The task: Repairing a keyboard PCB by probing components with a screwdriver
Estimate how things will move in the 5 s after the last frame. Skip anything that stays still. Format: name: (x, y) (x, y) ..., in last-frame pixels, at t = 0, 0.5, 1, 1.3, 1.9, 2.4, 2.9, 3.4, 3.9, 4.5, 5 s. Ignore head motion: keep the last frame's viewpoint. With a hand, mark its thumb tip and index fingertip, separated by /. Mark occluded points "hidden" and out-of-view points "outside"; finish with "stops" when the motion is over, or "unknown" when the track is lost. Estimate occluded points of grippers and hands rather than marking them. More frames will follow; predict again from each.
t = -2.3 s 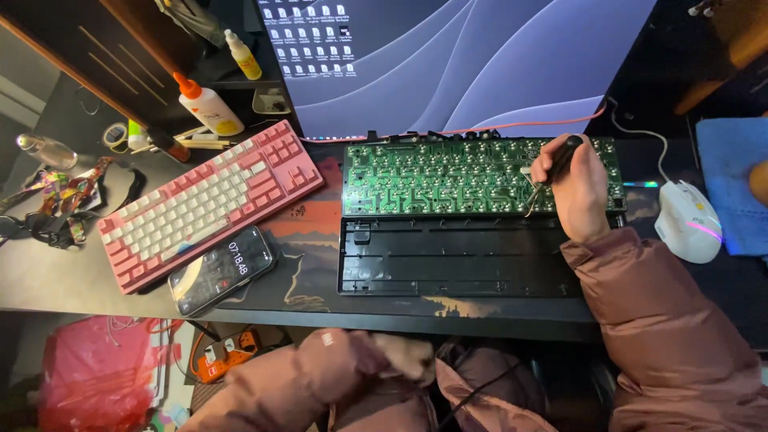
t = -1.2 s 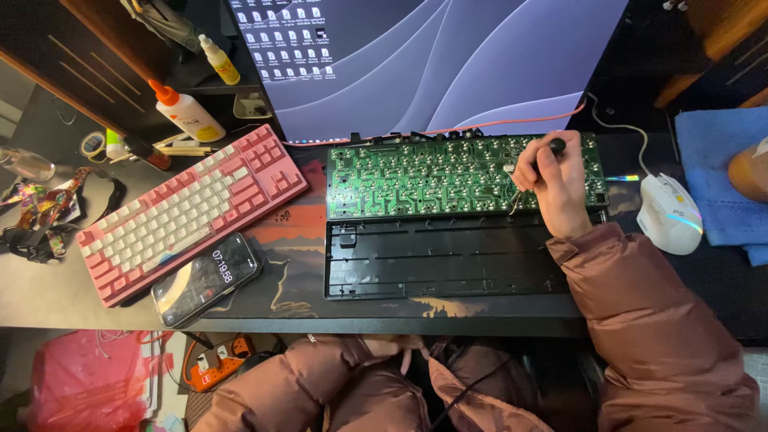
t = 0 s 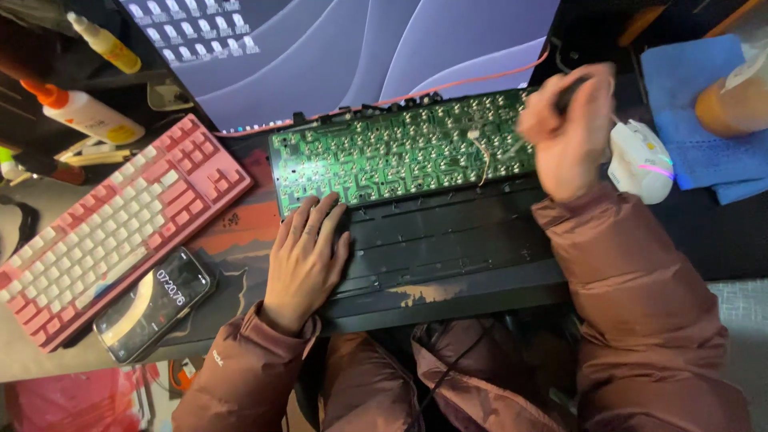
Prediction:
black-handled screwdriver: (550, 118) (538, 127) (531, 129) (535, 129) (532, 128) (534, 122) (538, 124) (533, 124) stops
right hand: (581, 87)/(556, 96) (579, 84)/(554, 100) (576, 97)/(539, 102) (581, 88)/(536, 111) (568, 90)/(538, 100) (560, 87)/(540, 91) (581, 83)/(535, 87) (570, 85)/(535, 89) (559, 86)/(530, 98) (570, 88)/(523, 110) (569, 88)/(523, 104)

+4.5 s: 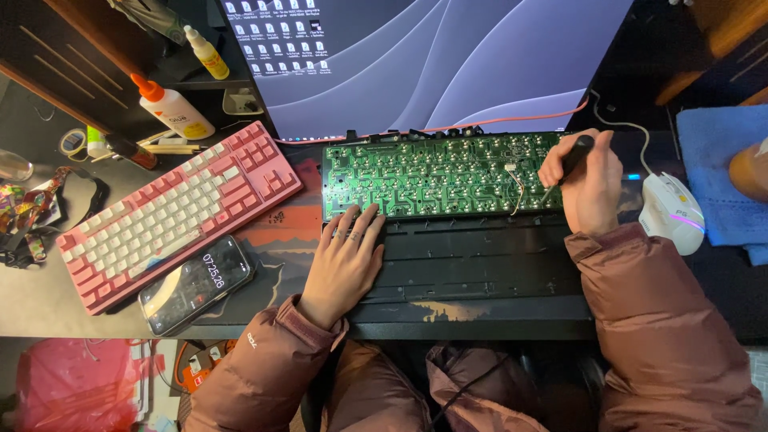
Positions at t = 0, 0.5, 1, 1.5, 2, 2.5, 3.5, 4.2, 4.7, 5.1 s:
black-handled screwdriver: (566, 166) (569, 164) (574, 162) (572, 160) (611, 157) (590, 162) stops
right hand: (609, 135)/(562, 151) (607, 135)/(562, 145) (612, 134)/(568, 140) (611, 129)/(570, 142) (661, 124)/(617, 136) (625, 127)/(599, 142) (642, 126)/(593, 143) (639, 123)/(592, 143) (641, 124)/(588, 145) (640, 124)/(586, 153)

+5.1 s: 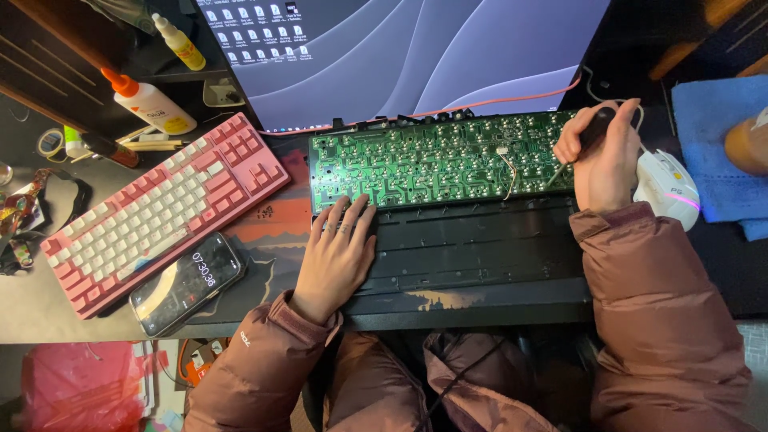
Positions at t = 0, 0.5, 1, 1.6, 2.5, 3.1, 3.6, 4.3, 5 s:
black-handled screwdriver: (582, 143) (580, 142) (582, 142) (580, 142) (580, 144) (582, 143) (640, 137) (647, 137) (592, 124)
right hand: (635, 102)/(579, 134) (624, 106)/(578, 121) (629, 105)/(579, 123) (616, 106)/(587, 116) (617, 107)/(587, 118) (627, 106)/(590, 125) (700, 98)/(651, 119) (704, 99)/(663, 121) (645, 92)/(608, 116)

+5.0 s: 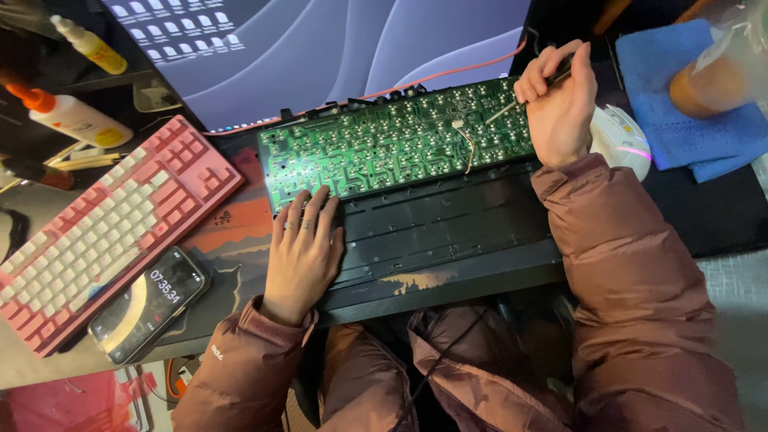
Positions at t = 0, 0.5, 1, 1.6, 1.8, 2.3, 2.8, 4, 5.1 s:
black-handled screwdriver: (538, 85) (506, 78) (509, 79) (508, 77) (506, 78) (507, 76) (509, 77) (509, 77) (574, 54)
right hand: (583, 47)/(552, 75) (543, 25)/(507, 60) (552, 38)/(508, 66) (544, 48)/(498, 58) (527, 51)/(508, 67) (532, 48)/(499, 74) (534, 49)/(499, 66) (536, 53)/(503, 71) (618, 19)/(574, 47)

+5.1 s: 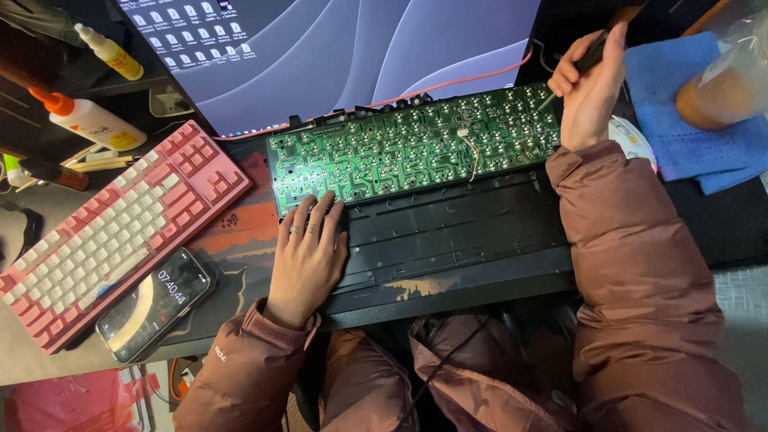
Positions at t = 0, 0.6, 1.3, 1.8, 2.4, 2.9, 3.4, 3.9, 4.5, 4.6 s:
black-handled screwdriver: (580, 66) (566, 76) stops
right hand: (623, 33)/(580, 59) (616, 35)/(569, 66) (622, 35)/(567, 54) (599, 35)/(571, 57) (613, 36)/(560, 64) (613, 38)/(559, 56) (605, 39)/(556, 54) (600, 37)/(563, 53) (607, 36)/(555, 65) (606, 37)/(558, 57)

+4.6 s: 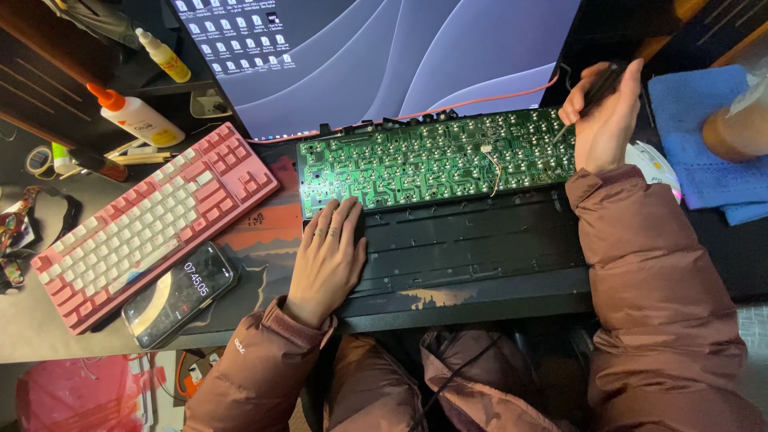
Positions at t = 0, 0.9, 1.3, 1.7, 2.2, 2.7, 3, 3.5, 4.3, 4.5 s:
black-handled screwdriver: (590, 97) (590, 102) (589, 100) (588, 100) (585, 99) (615, 93) (605, 93) stops
right hand: (635, 65)/(586, 82) (641, 68)/(591, 86) (635, 65)/(590, 91) (625, 64)/(599, 81) (625, 64)/(595, 75) (666, 70)/(623, 68) (651, 66)/(613, 70) (658, 66)/(606, 79) (649, 65)/(610, 72) (653, 67)/(595, 89)

